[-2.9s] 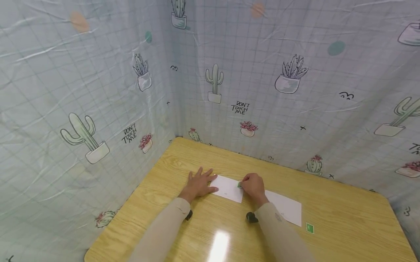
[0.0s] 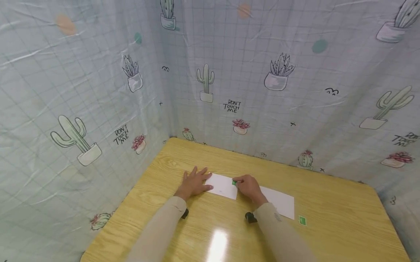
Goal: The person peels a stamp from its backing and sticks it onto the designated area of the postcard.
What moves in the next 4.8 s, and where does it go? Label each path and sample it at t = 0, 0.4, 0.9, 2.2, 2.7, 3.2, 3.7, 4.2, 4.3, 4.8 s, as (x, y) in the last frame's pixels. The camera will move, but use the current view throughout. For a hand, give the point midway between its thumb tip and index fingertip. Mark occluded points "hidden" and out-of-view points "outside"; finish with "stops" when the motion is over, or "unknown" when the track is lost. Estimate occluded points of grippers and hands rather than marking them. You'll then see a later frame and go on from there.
right hand: (234, 183) (238, 180) (249, 173) (282, 172) (292, 176) (299, 181) (305, 184) (310, 193) (312, 195) (312, 209)

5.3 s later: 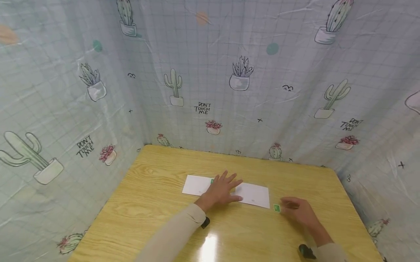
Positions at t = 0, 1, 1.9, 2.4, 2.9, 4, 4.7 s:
right hand: (280, 205) (277, 208) (276, 208) (273, 207) (272, 206) (275, 207) (275, 208)

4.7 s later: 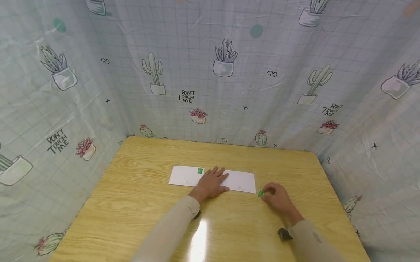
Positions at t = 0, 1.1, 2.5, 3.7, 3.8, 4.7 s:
green postage stamp: (261, 194) (258, 190) (254, 177) (253, 164) (252, 164) (247, 164)
left hand: (228, 181) (227, 182) (228, 182) (227, 175) (227, 173) (236, 164)
right hand: (261, 194) (260, 189) (255, 179) (254, 167) (253, 167) (248, 168)

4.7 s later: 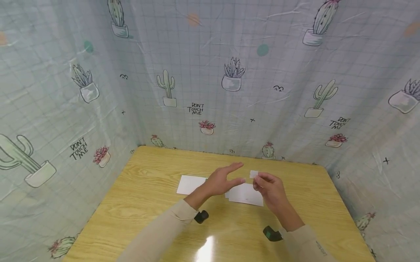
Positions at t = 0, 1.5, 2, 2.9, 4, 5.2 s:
green postage stamp: (254, 174) (249, 175) (248, 177) (246, 178) (248, 178) (249, 183)
left hand: (243, 173) (247, 174) (246, 175) (245, 180) (246, 178) (246, 182)
right hand: (255, 178) (250, 177) (248, 181) (245, 183) (248, 183) (253, 186)

